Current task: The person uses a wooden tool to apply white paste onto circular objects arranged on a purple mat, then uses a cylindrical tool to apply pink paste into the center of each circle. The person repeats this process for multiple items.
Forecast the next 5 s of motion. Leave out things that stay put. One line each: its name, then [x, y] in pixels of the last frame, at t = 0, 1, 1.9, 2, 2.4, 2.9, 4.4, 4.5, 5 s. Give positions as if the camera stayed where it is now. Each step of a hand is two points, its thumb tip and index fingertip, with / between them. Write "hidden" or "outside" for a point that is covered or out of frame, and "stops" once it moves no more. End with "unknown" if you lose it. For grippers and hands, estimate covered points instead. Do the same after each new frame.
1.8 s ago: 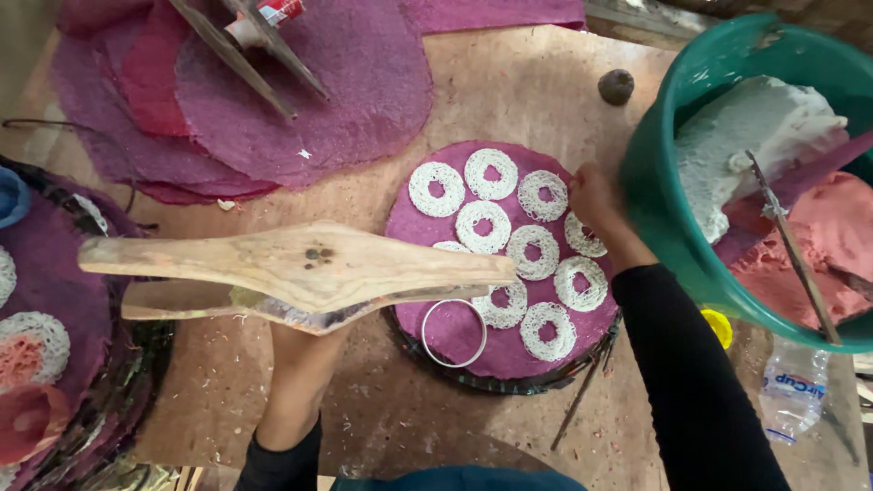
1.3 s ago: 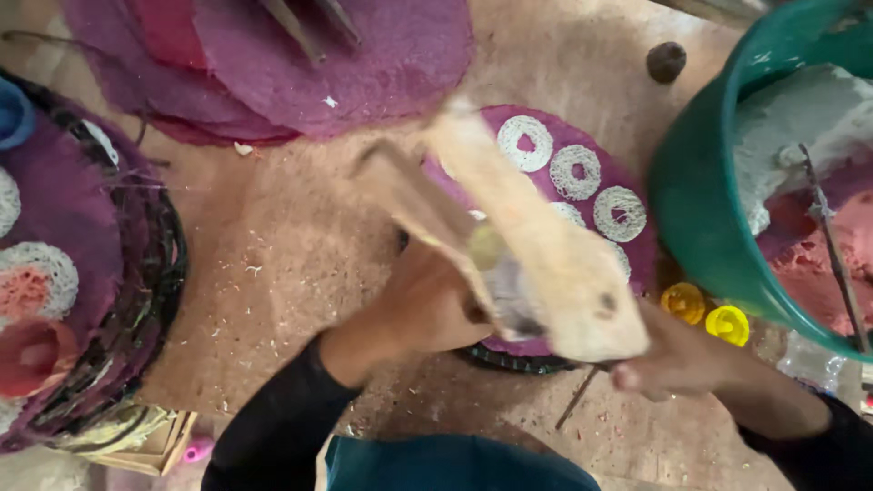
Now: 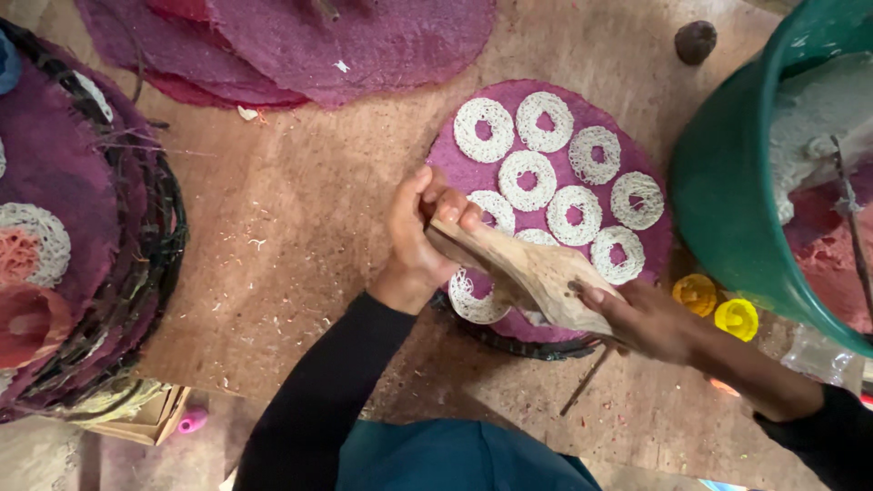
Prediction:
light wooden dough press with brass barrel: [535, 280] [553, 261] [319, 272] [323, 268] [313, 258] [303, 207] [295, 73] [282, 95] [282, 95]
dark wooden press half with red barrel: outside outside outside outside outside outside outside outside [735, 267]
dark wooden press half with white plunger: outside outside outside outside outside outside outside outside [798, 308]
round woven tray with purple mat and dough rings: [546, 218] [546, 218] [546, 218] [546, 218] [546, 218] [546, 218] [546, 218] [546, 218] [525, 219]
white plastic ring mold: [479, 293] hidden [479, 296] [476, 296] [523, 303] [626, 325] hidden hidden hidden
left hand: [421, 167]/[426, 196] [557, 322]/[564, 263] [377, 303]/[344, 258] [382, 302]/[353, 258] [378, 289]/[343, 239] [364, 234]/[338, 197] [313, 110]/[269, 88] [308, 125]/[258, 89] [420, 170]/[402, 148]
right hand: [590, 286]/[603, 335] [638, 307]/[586, 325] [475, 315]/[468, 292] [476, 313]/[479, 283] [476, 339]/[502, 268] [630, 369]/[660, 285] outside outside [689, 398]/[657, 334]

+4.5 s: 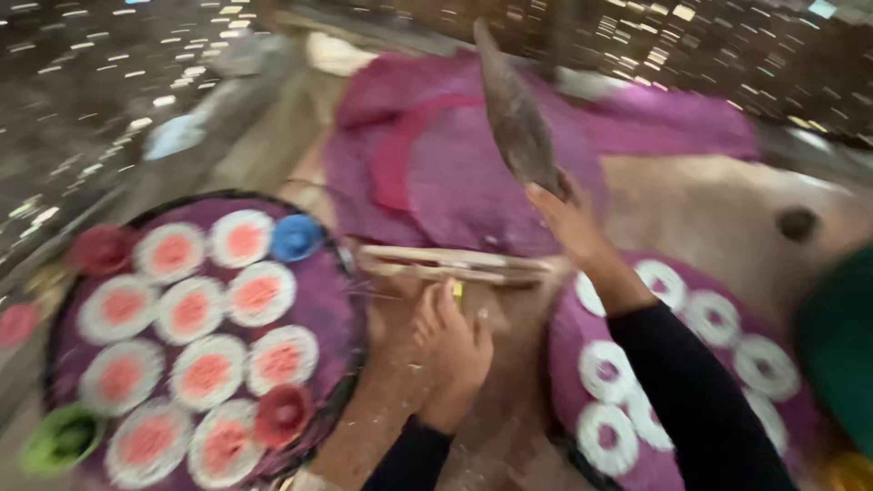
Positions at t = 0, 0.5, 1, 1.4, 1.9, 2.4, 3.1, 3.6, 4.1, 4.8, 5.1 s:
dark wooden press half with red barrel: [532, 143] outside outside outside outside outside outside outside outside [731, 417] [685, 387]
dark wooden press half with white plunger: [516, 125] outside outside outside outside outside [686, 481] outside outside [761, 405] [705, 371]
round woven tray with purple mat and dough rings: [682, 382] [655, 404] [651, 421] stops
left hand: [485, 322]/[452, 295] [557, 353]/[537, 332] [718, 469]/[667, 368] [631, 396]/[736, 465] [591, 405]/[608, 445] [591, 395]/[606, 433] [533, 353]/[545, 379] [626, 352]/[644, 391] [654, 354]/[661, 385] [606, 292]/[618, 330] [580, 288]/[588, 317]
right hand: [538, 196]/[542, 179] outside outside outside outside outside [711, 460]/outside [805, 477]/[761, 486] outside [748, 401]/[751, 445] [714, 377]/[734, 430]

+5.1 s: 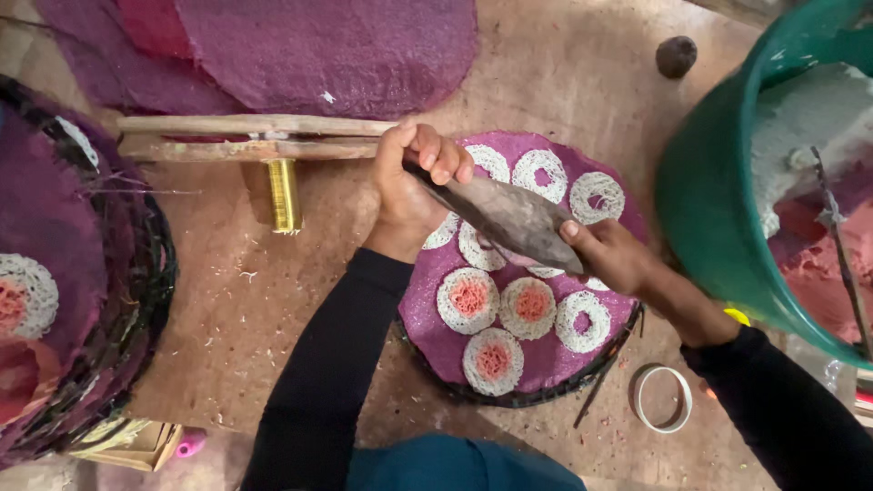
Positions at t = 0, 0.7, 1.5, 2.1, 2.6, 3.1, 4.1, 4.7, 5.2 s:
dark wooden press half with red barrel: [502, 243] [435, 215] [518, 145] [567, 88] [602, 132] [628, 272] [469, 375] [487, 365] [544, 417]
dark wooden press half with white plunger: [518, 222] [452, 193] [544, 143] [592, 84] [623, 133] [667, 291] [484, 357] [511, 346] [631, 429]
round woven tray with purple mat and dough rings: [518, 266] [518, 266] [518, 266] [507, 267] [492, 256] [482, 277] stops
left hand: [405, 126]/[419, 165] [294, 100]/[322, 146] [296, 130]/[319, 116] [421, 339]/[389, 322] [365, 249]/[350, 236] [449, 205]/[418, 160] [357, 271]/[382, 312] [430, 449]/[452, 352] [582, 377]/[557, 351]
right hand: [566, 221]/[581, 270] [507, 193]/[528, 231] [579, 220]/[555, 198] [600, 134]/[585, 147] [620, 185]/[598, 188] [659, 361]/[637, 340] [530, 366]/[560, 408] [556, 386]/[545, 392] [718, 259]/[696, 244]

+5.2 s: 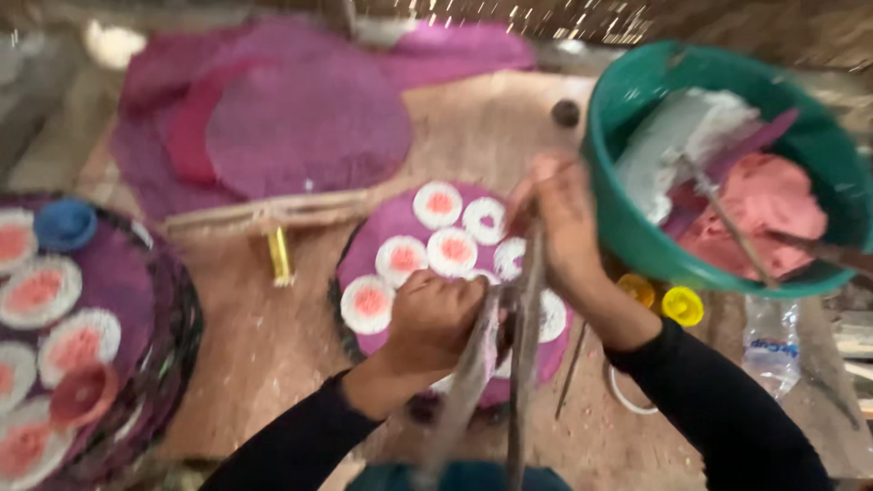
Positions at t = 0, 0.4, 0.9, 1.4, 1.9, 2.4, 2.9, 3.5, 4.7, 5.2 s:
dark wooden press half with red barrel: [477, 352] [501, 355] [504, 370] [500, 315] [433, 239] [464, 264] [545, 303] [526, 294] [490, 323] [468, 332]
dark wooden press half with white plunger: [527, 327] [580, 338] [731, 302] [593, 263] [536, 299] [573, 312] [562, 242] [524, 223] [452, 261] [435, 275]
light-handled spatula with white paste: [728, 221] [728, 221] [728, 221] [728, 221] [728, 221] [728, 221] [728, 221] [728, 221] [718, 184] [739, 141]
left hand: [499, 312]/[476, 297] [525, 391]/[526, 357] [541, 389]/[545, 367] [499, 297]/[520, 264] [473, 260]/[474, 224] [499, 273]/[489, 245] [581, 284]/[546, 257] [529, 274]/[525, 261] [429, 281]/[423, 269] [406, 287]/[407, 278]
right hand: [533, 182]/[525, 181] [553, 330]/[561, 307] [863, 254]/outside [674, 291]/[642, 263] [569, 294]/[541, 281] [609, 274]/[618, 250] [612, 306]/[621, 285] [613, 314]/[609, 277] [713, 139]/[721, 126] [668, 187]/[672, 192]

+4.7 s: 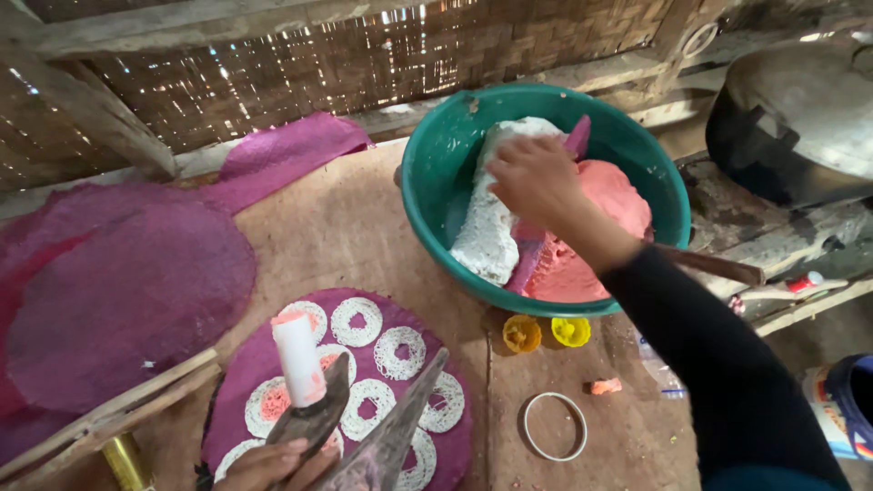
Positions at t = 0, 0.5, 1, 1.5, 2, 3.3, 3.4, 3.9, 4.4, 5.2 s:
dark wooden press half with red barrel: [375, 457] [364, 469] [363, 466] [381, 459] [371, 457] [309, 376] [329, 391] [259, 400] [182, 485] outside
dark wooden press half with white plunger: [311, 409] [306, 424] [301, 415] [304, 420] [307, 409] [245, 342] [264, 348] [266, 316] outside outside
light-handled spatula with white paste: [529, 225] [541, 163] stops
dark-handled spatula with pink paste: [703, 263] [703, 263] [678, 257] [686, 184] [652, 200] [537, 388] [525, 368] [640, 292] [645, 224] [645, 224]
left hand: [286, 450]/[281, 434] [275, 457]/[273, 446] [291, 456]/[272, 433] [282, 461]/[286, 441] [281, 455]/[291, 437] [332, 354]/[316, 351] [349, 360]/[331, 355] [330, 369]/[313, 361] [288, 416]/[268, 402] outside
right hand: [501, 192]/[503, 178] [506, 225]/[515, 225] [630, 246]/[634, 248] [640, 184]/[639, 187] [606, 214]/[596, 210] [557, 463]/[533, 419] [523, 431]/[518, 404] [625, 324]/[640, 326] [520, 312]/[529, 302] outside/[403, 438]

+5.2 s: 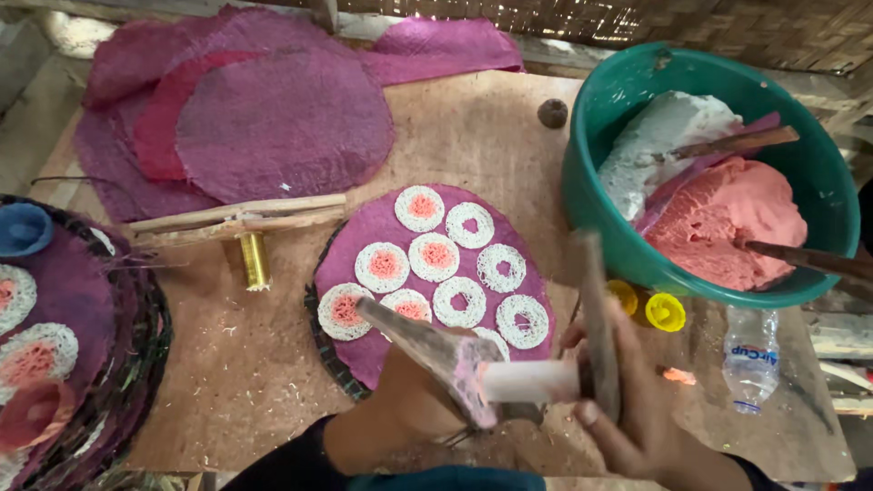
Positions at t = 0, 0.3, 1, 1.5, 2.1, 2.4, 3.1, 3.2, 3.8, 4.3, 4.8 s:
dark wooden press half with red barrel: [467, 375] [471, 406] [522, 143] [530, 171] [561, 284] [469, 292] [461, 300] [461, 302] [446, 295] [423, 365] [416, 376]
dark wooden press half with white plunger: [589, 361] [522, 403] [560, 142] [568, 168] [612, 294] [519, 279] [488, 281] [487, 281] [470, 278] [442, 338] [431, 351]
round woven tray with purple mat and dough rings: [430, 297] [430, 297] [431, 306] [433, 301] [447, 301] stops
left hand: [496, 398]/[487, 369] [511, 429]/[501, 396] [352, 379]/[299, 356] [338, 343]/[318, 334] [407, 222]/[375, 186] [326, 186]/[427, 168] [364, 218]/[395, 217] [366, 219]/[392, 222] [340, 210]/[367, 222] [293, 292]/[324, 306] [289, 316]/[315, 328]
right hand: [585, 403]/[609, 302] [508, 445]/[528, 343] [560, 213]/[535, 202] [564, 229]/[551, 240] [607, 387]/[565, 341] [593, 334]/[550, 325] [545, 295]/[537, 329] [540, 301]/[538, 328] [528, 302]/[531, 307] [505, 344]/[517, 379] [490, 359]/[517, 384]

